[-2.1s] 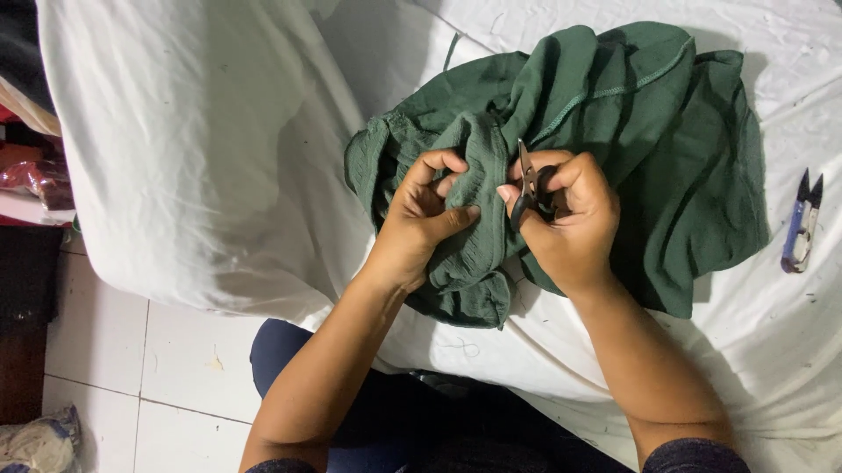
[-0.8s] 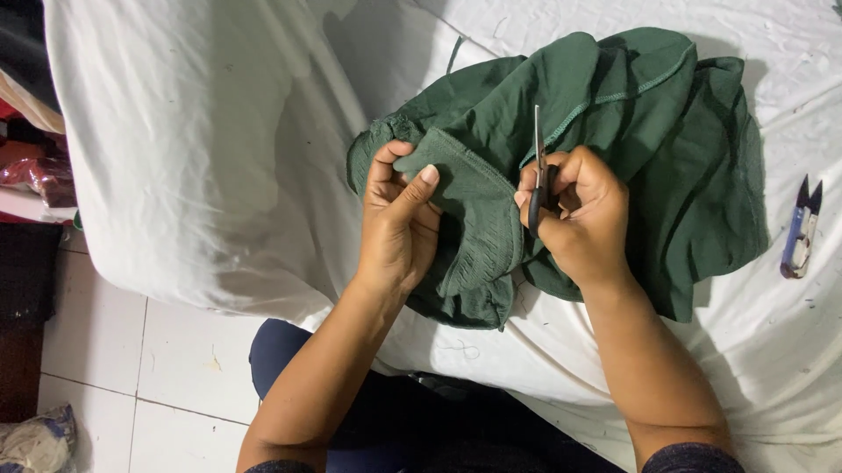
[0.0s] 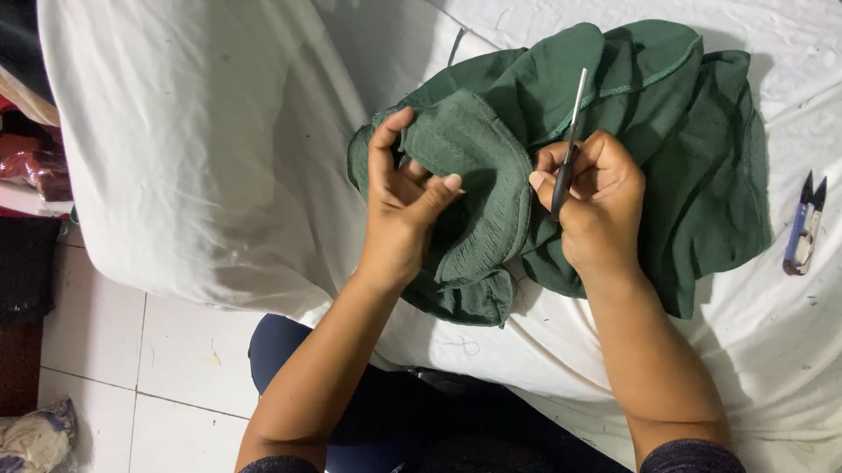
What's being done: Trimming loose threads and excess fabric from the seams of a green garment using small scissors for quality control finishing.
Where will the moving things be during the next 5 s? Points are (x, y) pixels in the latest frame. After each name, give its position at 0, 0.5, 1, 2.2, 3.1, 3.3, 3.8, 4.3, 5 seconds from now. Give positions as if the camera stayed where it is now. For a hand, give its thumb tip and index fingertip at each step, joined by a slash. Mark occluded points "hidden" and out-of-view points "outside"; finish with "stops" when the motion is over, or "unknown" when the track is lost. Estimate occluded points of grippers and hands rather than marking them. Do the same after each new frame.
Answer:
green garment: (555, 131) (563, 131) (540, 126) (537, 117) (526, 113) (530, 115) (520, 128) stops
small black-handled scissors: (570, 150) (538, 162) (555, 153) (508, 169) (550, 147) (505, 166) (490, 168) stops
left hand: (450, 178)/(402, 117) (456, 188)/(414, 116) (467, 190)/(432, 167) (453, 181)/(416, 132) (452, 181)/(413, 122) (459, 182)/(421, 122) (430, 165)/(395, 124) stops
right hand: (527, 175)/(556, 177) (512, 196)/(544, 196) (511, 166)/(540, 168) (481, 172)/(521, 175) (509, 150)/(550, 158) (475, 166)/(516, 173) (497, 204)/(540, 172) (503, 197)/(539, 170) (508, 194)/(540, 174)

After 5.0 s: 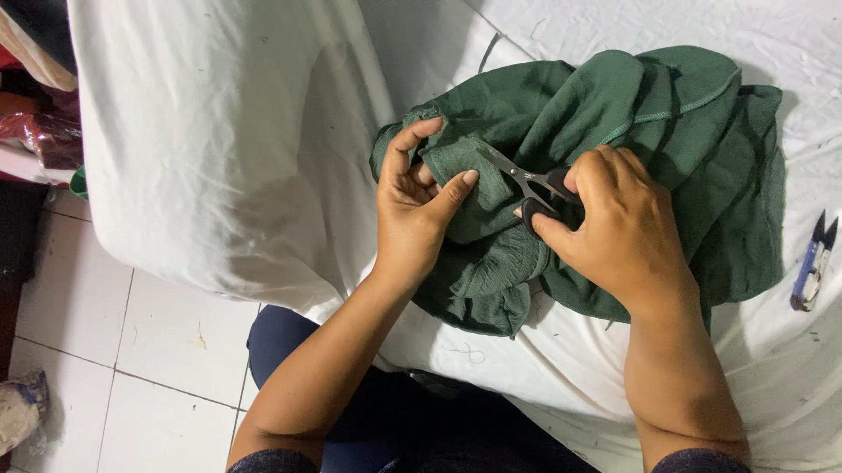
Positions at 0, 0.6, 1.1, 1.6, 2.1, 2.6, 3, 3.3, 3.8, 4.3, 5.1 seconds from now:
small black-handled scissors: (524, 177) (543, 170) (572, 169) (551, 177) (550, 190) (550, 178) (596, 167) (597, 173) (523, 197) (521, 183) (518, 180)
left hand: (470, 175)/(439, 128) (470, 174)/(436, 124) (473, 184)/(448, 121) (480, 183)/(440, 122) (445, 157)/(418, 123) (512, 203)/(496, 151) (506, 198)/(502, 164) (505, 190)/(499, 161) (469, 163)/(459, 132) (469, 162)/(456, 133) (472, 168)/(462, 137)
right hand: (539, 209)/(579, 192) (532, 214)/(597, 180) (543, 196)/(603, 194) (532, 203)/(577, 196) (553, 207)/(573, 194) (528, 194)/(581, 192) (560, 181)/(614, 184) (546, 187)/(601, 187) (541, 215)/(574, 203) (535, 204)/(575, 195) (534, 190)/(569, 196)

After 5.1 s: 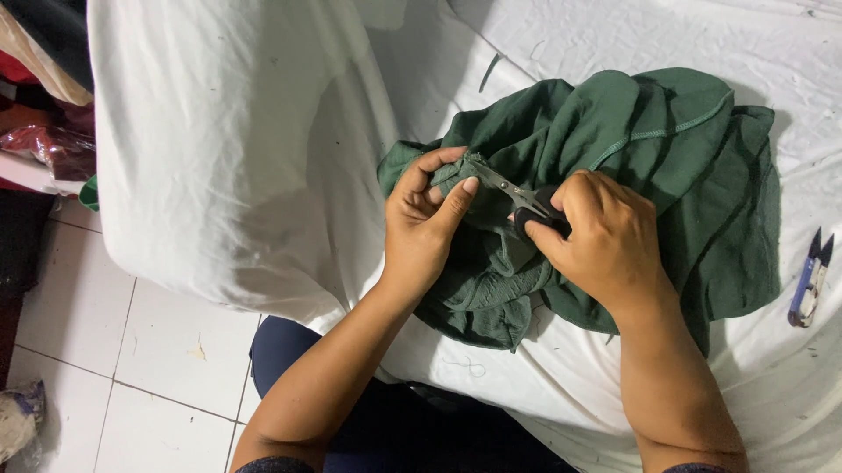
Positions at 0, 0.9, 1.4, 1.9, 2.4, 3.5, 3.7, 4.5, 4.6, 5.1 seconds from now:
small black-handled scissors: (516, 193) (516, 193) (518, 193) (514, 194) (514, 196) (515, 197) (508, 199) (558, 181) (543, 196) (584, 186)
left hand: (471, 182)/(461, 152) (473, 180)/(462, 151) (472, 180)/(462, 153) (467, 178)/(460, 150) (465, 181)/(460, 154) (461, 183)/(463, 163) (460, 182)/(463, 165) (477, 193)/(475, 166) (493, 204)/(492, 179) (499, 212)/(504, 192)
right hand: (531, 203)/(564, 209) (524, 209)/(567, 205) (530, 211)/(563, 207) (528, 215)/(565, 206) (530, 211)/(567, 205) (523, 222)/(570, 202) (522, 226)/(560, 200) (532, 192)/(583, 198) (521, 205)/(573, 205) (551, 193)/(600, 201)

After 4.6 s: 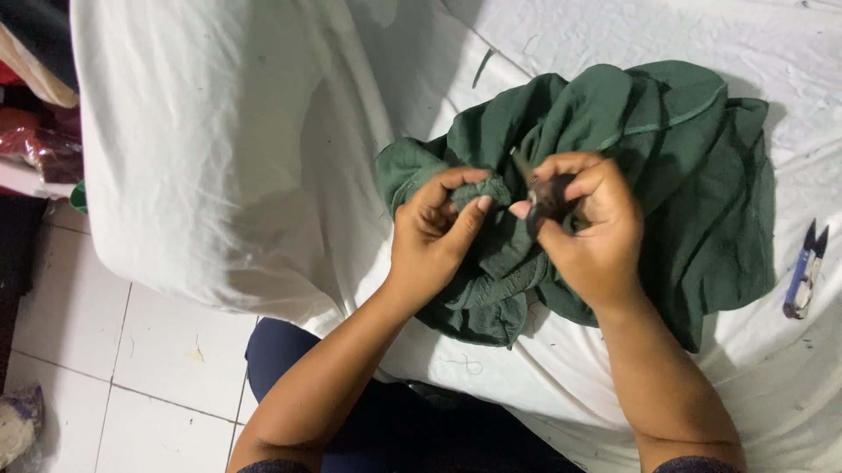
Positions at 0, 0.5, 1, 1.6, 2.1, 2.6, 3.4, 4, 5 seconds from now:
small black-handled scissors: (537, 192) (577, 181) (577, 178) (496, 190) (496, 192) (503, 190) (497, 192) stops
left hand: (486, 201)/(485, 175) (493, 209)/(497, 188) (495, 201)/(493, 179) (451, 174)/(445, 156) (450, 174)/(447, 152) stops
right hand: (515, 201)/(566, 200) (545, 189)/(594, 196) (544, 190)/(591, 194) (510, 218)/(546, 207) (504, 206)/(548, 209) (511, 207)/(552, 208) (506, 207)/(548, 208) (506, 212)/(550, 209) (502, 199)/(547, 206)

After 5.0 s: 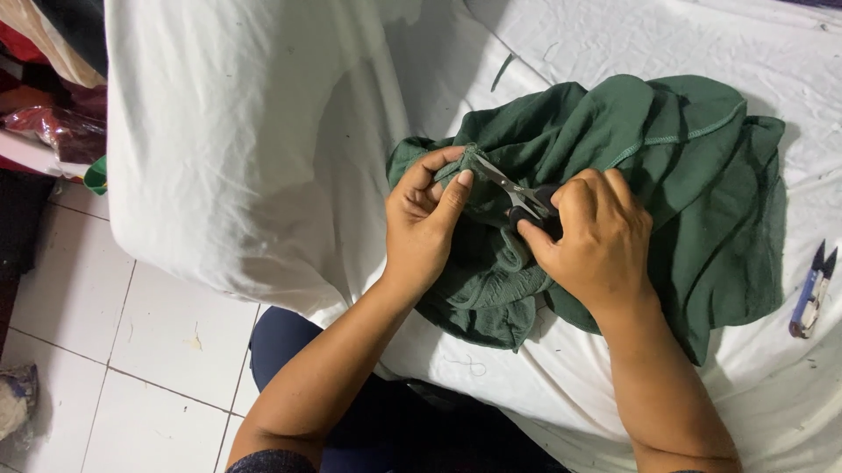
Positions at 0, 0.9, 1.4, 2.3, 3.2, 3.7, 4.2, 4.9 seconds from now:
small black-handled scissors: (514, 191) (513, 195) (517, 195) (533, 189) (505, 230) (509, 221) (531, 209) (529, 190)
left hand: (467, 174)/(465, 149) (471, 176)/(468, 151) (457, 167)/(453, 140) (469, 174)/(456, 137) (445, 162)/(449, 159) (457, 170)/(460, 171) (447, 168)/(454, 170) (452, 168)/(460, 175)
right hand: (519, 202)/(564, 211) (518, 212)/(561, 214) (517, 218)/(563, 212) (533, 208)/(572, 211) (508, 261)/(511, 267) (516, 246)/(516, 248) (537, 234)/(530, 239) (534, 216)/(575, 209)

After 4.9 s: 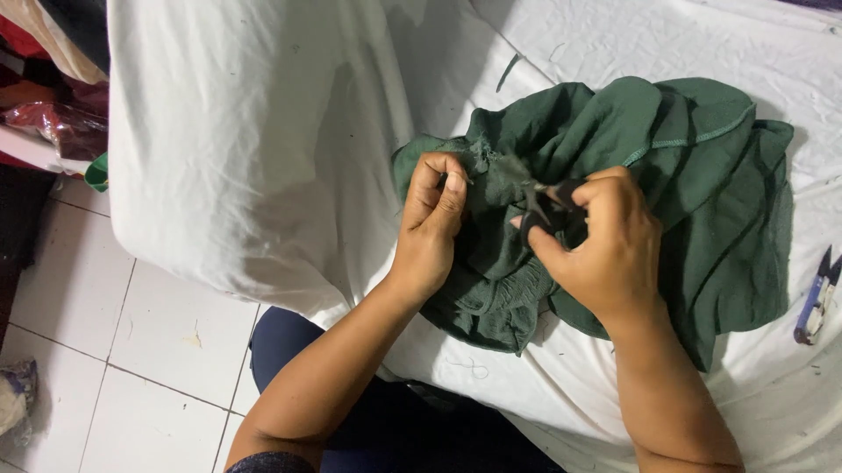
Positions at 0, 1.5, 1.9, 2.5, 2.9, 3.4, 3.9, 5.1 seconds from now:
small black-handled scissors: (533, 193) (552, 196) (566, 184) (558, 179) (536, 195) (534, 194) (541, 193) (523, 195)
left hand: (456, 169)/(463, 177) (529, 205)/(529, 200) (517, 196)/(518, 179) (517, 205)/(515, 190) (490, 184)/(485, 172) (484, 181)/(481, 169) (481, 179)/(478, 168) (478, 178)/(469, 166)
right hand: (538, 219)/(579, 213) (530, 217)/(579, 197) (539, 210)/(584, 193) (542, 204)/(592, 194) (541, 229)/(591, 204) (547, 223)/(588, 209) (556, 215)/(594, 211) (541, 220)/(584, 212)

